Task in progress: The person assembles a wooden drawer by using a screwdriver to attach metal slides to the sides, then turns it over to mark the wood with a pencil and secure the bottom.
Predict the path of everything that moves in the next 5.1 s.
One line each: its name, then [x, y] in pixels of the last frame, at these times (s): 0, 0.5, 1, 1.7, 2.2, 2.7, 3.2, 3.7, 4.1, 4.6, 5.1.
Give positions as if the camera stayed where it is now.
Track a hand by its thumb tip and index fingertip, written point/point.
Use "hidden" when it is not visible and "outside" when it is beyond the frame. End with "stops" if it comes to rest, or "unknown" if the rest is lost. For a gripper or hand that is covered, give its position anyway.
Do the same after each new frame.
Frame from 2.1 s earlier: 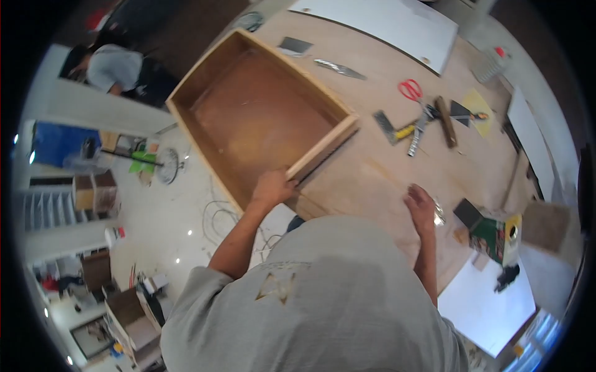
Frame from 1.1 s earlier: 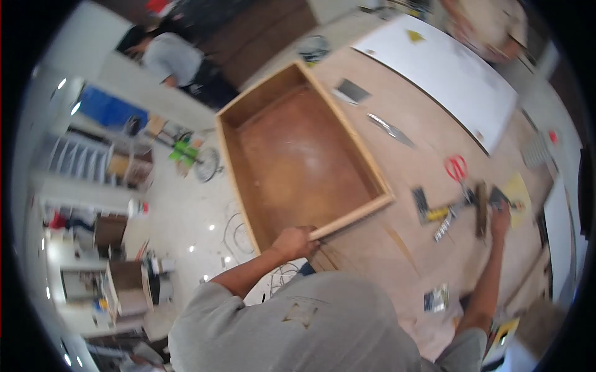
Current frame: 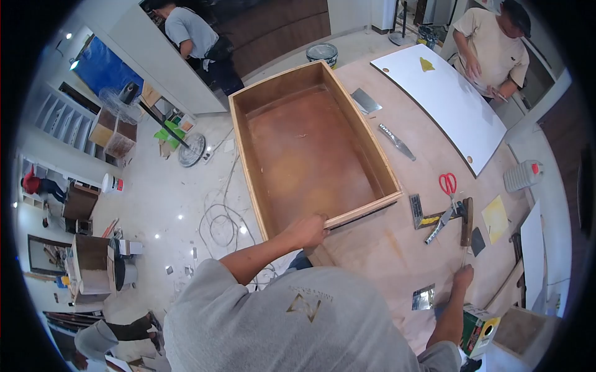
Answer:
black and orange screwdriver: [465, 263] [460, 215] [401, 192] [374, 241] [373, 233] [368, 222] [377, 221] [386, 207] [404, 142] [403, 119] [412, 106]
flat metal scraper: [366, 102] [366, 102] [366, 102] [366, 102] [366, 102] [366, 102] [366, 102] [366, 102] [366, 102] [366, 102] [385, 100]
left hand: [328, 233]/[323, 224] [251, 154]/[233, 149] [252, 150]/[251, 145] [267, 129]/[271, 122] [263, 124]/[267, 118] [260, 121]/[262, 117] [255, 128]/[258, 125] [253, 127]/[254, 124] [252, 125]/[253, 123] stops
right hand: [463, 269]/[465, 268] [454, 223]/[462, 223] [374, 169]/[386, 176] [352, 219]/[361, 228] [352, 212]/[360, 220] [345, 202]/[354, 210] [351, 205]/[360, 210] [371, 185]/[375, 187] [384, 134]/[382, 120] [387, 106]/[387, 106] [394, 111]/[391, 92]

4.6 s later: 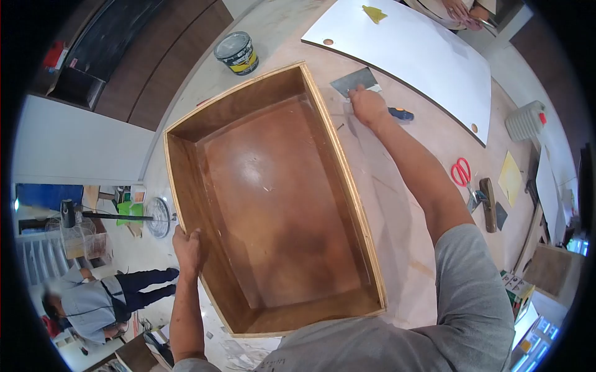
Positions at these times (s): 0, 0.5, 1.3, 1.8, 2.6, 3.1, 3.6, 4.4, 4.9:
wooden drawer: [273, 205] [275, 204] [279, 201] [282, 200] [284, 230] [256, 188] stops
black and orange screwdriver: [384, 110] [386, 83] [422, 118] [447, 150] [456, 276] [444, 288] [452, 289] [446, 308] [439, 310]
flat metal scraper: [355, 84] [348, 88] [376, 112] [420, 121] [443, 235] [424, 258] stops
left hand: [197, 231]/[194, 226] [195, 230]/[192, 227] [193, 233]/[190, 228] [195, 236]/[191, 229] [349, 154]/[349, 148] [351, 120]/[347, 118] [398, 130]/[392, 127] [407, 133]/[404, 131] [460, 279]/[459, 275]
right hand: [357, 102]/[356, 99] [367, 103]/[351, 74] [386, 121]/[395, 107] [431, 126]/[434, 132] [456, 249]/[455, 259] [440, 269]/[440, 276] [453, 270]/[452, 272] [450, 287]/[446, 292] [459, 287]/[454, 290]

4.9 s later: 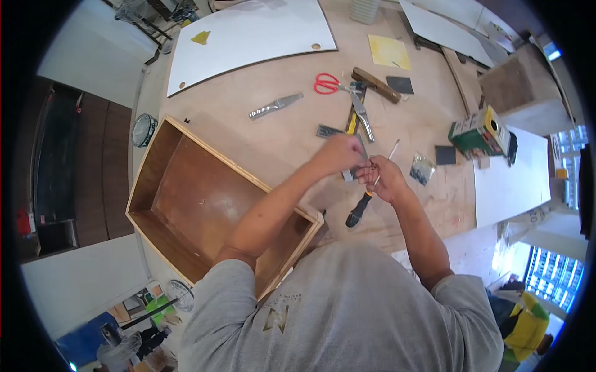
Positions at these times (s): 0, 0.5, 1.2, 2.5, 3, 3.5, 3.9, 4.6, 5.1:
black and orange screwdriver: [370, 191] [394, 215] [397, 189] [340, 347] outside outside outside outside outside
flat metal scraper: [352, 167] [352, 157] [368, 155] [373, 366] outside outside outside outside outside
left hand: [355, 152]/[356, 151] [342, 154]/[333, 153] [366, 177]/[357, 173] [383, 366]/[383, 367] outside outside outside outside outside
right hand: [370, 159]/[365, 165] [392, 187]/[386, 190] [381, 165]/[385, 168] [334, 355]/[336, 354] outside outside outside outside outside

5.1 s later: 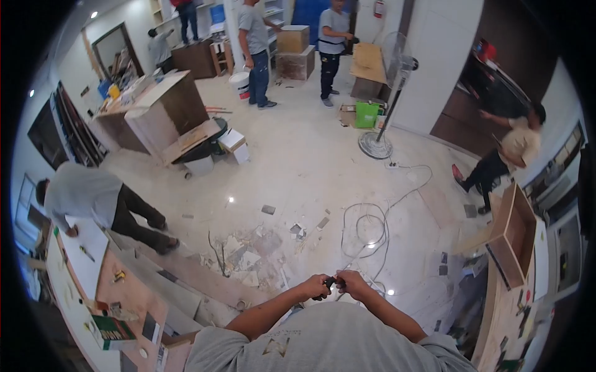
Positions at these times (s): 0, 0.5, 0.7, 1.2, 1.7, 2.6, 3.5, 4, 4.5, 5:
black and orange screwdriver: [330, 284] [284, 304] [312, 274] [360, 212] [371, 201] [374, 155] [371, 144] [386, 137] [389, 131] [391, 125]
left hand: [330, 292]/[332, 285] [286, 310]/[286, 311] [277, 312]/[279, 313] [357, 217]/[352, 222] [371, 203]/[366, 206] [373, 159]/[372, 162] [373, 146]/[371, 149] [388, 138]/[385, 141] [391, 128]/[388, 131] [393, 126]/[389, 129]
right hand: [339, 273]/[337, 279] [404, 302]/[401, 300] [411, 294]/[408, 292] [430, 260]/[429, 260] [452, 217]/[451, 218] [449, 147]/[448, 148] [437, 110]/[436, 109] [441, 112]/[440, 112] [448, 139]/[447, 140] [473, 85]/[472, 90]

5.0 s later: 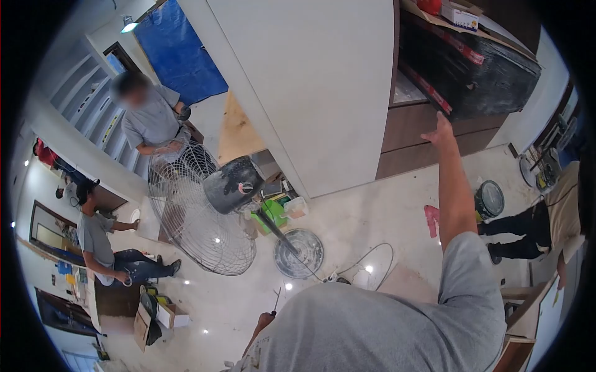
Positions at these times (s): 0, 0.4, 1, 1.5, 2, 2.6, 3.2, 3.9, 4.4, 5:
wooden drawer: [517, 352] [517, 352] [517, 352] [517, 352] [517, 352] [517, 352] [517, 352] [517, 352] [517, 352] outside
black and orange screwdriver: [275, 309] [281, 325] [273, 352] outside outside outside outside hidden hidden outside
left hand: [276, 313]/[272, 320] [285, 333]/[283, 336] [276, 358]/[278, 361] outside outside outside outside unknown
right hand: [438, 114]/[436, 120] [389, 245]/[392, 242] [364, 253]/[362, 250] [290, 322]/[290, 314] [325, 285]/[325, 277] [288, 320]/[288, 318] outside outside unknown

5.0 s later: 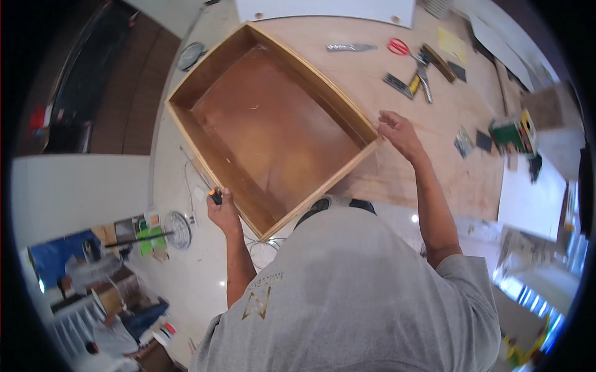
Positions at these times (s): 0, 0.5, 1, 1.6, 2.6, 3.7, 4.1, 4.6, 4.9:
wooden drawer: [270, 130] [270, 126] [291, 131] [291, 140] [291, 159] stops
black and orange screwdriver: [212, 191] [217, 197] [217, 187] [245, 255] [277, 276] [274, 273] [278, 267] [273, 267] [270, 273]
left hand: [227, 189]/[220, 189] [241, 196]/[231, 198] [234, 190]/[225, 191] [253, 260]/[253, 259] [285, 283]/[279, 278] [284, 280]/[275, 276] [283, 275]/[282, 270] [277, 276]/[281, 274] [271, 281]/[275, 277]
right hand: [376, 125]/[382, 114] [347, 116]/[353, 114] [355, 184]/[366, 160] [316, 235]/[319, 219] [270, 234]/[269, 236] [265, 232]/[265, 233] [265, 238]/[265, 239] stops

